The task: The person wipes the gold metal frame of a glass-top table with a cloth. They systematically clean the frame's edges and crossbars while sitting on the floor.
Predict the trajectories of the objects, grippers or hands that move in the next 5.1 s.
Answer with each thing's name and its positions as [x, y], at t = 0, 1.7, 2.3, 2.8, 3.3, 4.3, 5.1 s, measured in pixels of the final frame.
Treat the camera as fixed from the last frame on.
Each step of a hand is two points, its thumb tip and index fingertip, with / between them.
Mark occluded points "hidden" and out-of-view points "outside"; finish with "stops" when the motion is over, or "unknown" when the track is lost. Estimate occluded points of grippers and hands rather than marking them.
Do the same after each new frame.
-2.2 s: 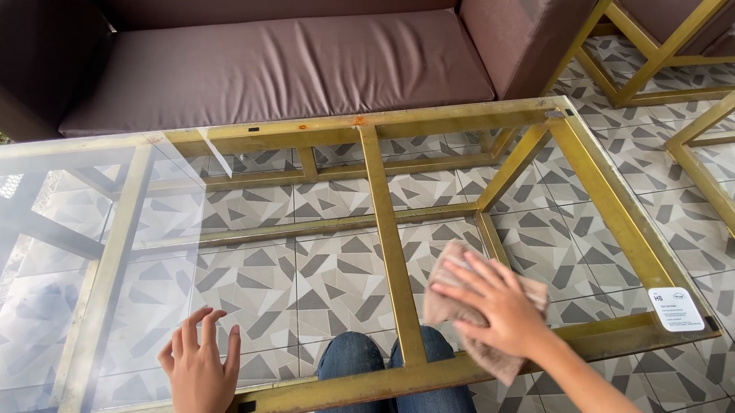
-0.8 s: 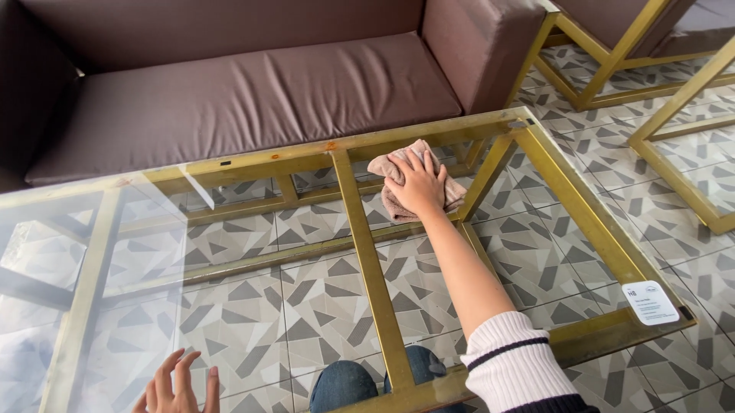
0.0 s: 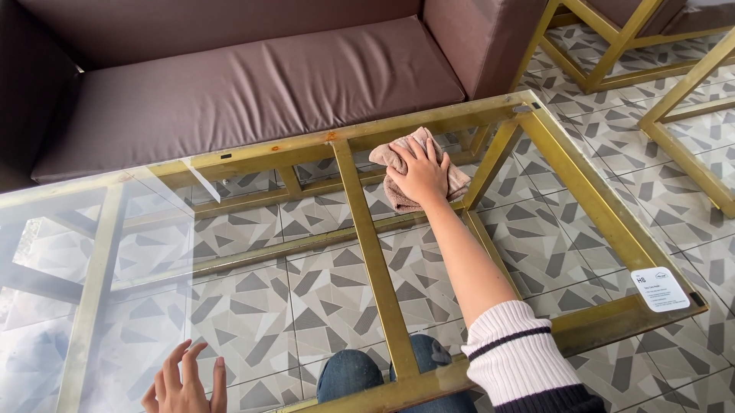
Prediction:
pinkish-beige cleaning cloth: [418, 169] [421, 170] [421, 170] [415, 168] [430, 301] [420, 185] [505, 302]
left hand: [218, 358]/[205, 348] [221, 357]/[210, 347] [222, 357]/[208, 345] [218, 358]/[207, 346] [219, 358]/[207, 346] [221, 358]/[202, 334] [222, 355]/[210, 331]
right hand: [388, 166]/[392, 145] [727, 184]/outside [616, 161]/[641, 139] [374, 186]/[382, 153] [412, 351]/[387, 297] [390, 207]/[390, 173] [487, 331]/[463, 295]

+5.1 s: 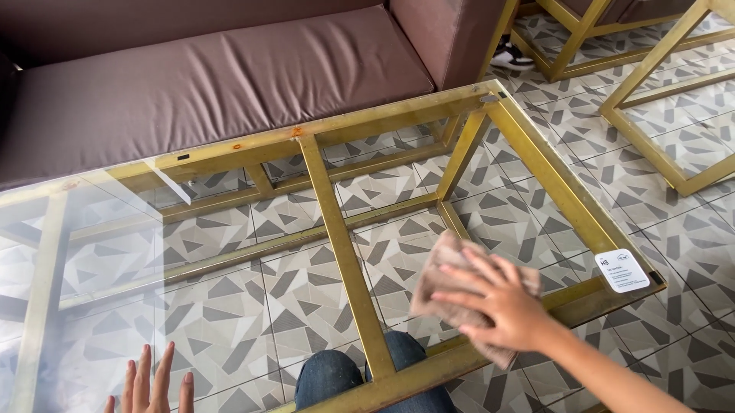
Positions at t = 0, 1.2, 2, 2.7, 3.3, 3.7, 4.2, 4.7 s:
pinkish-beige cleaning cloth: [473, 294] [328, 294] [484, 246] [355, 348] [497, 246] [393, 215] [382, 349] [500, 248]
right hand: [455, 326]/[430, 292] [325, 341]/[290, 314] [464, 275]/[447, 242] [364, 408]/[320, 384] [475, 271]/[458, 238] [372, 247]/[358, 214] [380, 404]/[343, 374] [476, 275]/[459, 241]

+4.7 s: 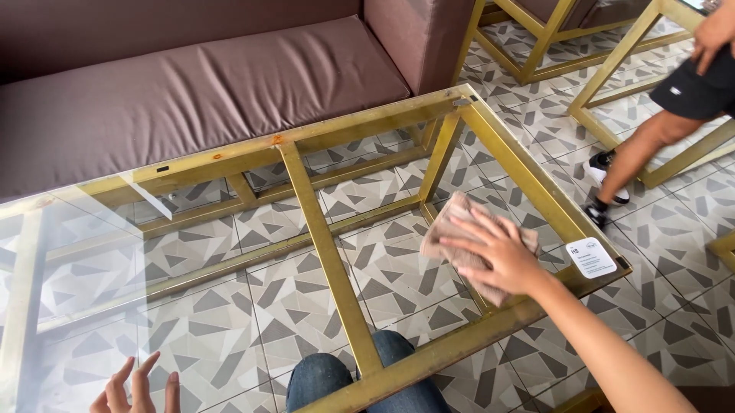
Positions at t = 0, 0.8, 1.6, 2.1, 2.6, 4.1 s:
pinkish-beige cleaning cloth: [479, 243] [350, 311] [496, 212] [458, 167] [457, 167] [482, 169]
right hand: [456, 269]/[439, 238] [343, 355]/[309, 331] [471, 226]/[463, 198] [426, 176]/[431, 157] [426, 176]/[430, 149] [449, 172]/[453, 150]

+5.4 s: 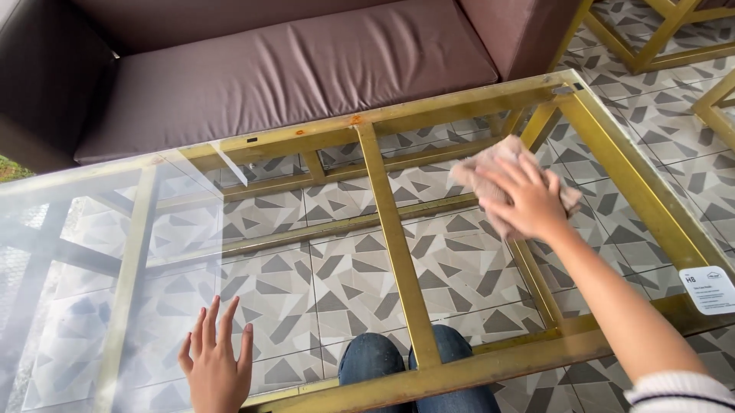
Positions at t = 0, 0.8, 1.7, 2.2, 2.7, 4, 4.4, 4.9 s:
pinkish-beige cleaning cloth: [513, 186] [345, 292] [407, 147] [335, 263] [455, 293] [461, 242] [427, 163] [447, 315]
right hand: [482, 198]/[475, 167] [327, 336]/[300, 304] [372, 157]/[377, 132] [315, 308]/[289, 276] [437, 330]/[412, 290] [436, 267]/[420, 235] [398, 174]/[399, 149] [422, 349]/[401, 308]

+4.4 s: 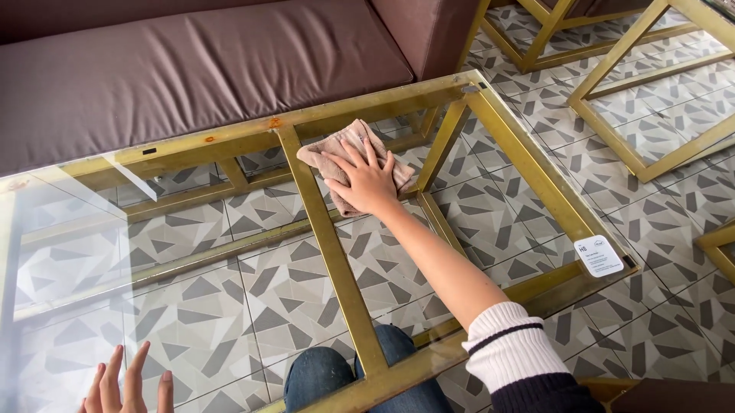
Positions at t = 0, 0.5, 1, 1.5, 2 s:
pinkish-beige cleaning cloth: [355, 166] [390, 322] [467, 230] [356, 196] [411, 331]
right hand: [325, 180]/[324, 154] [368, 361]/[343, 323] [444, 248]/[431, 216] [332, 224]/[317, 193] [394, 375]/[364, 339]

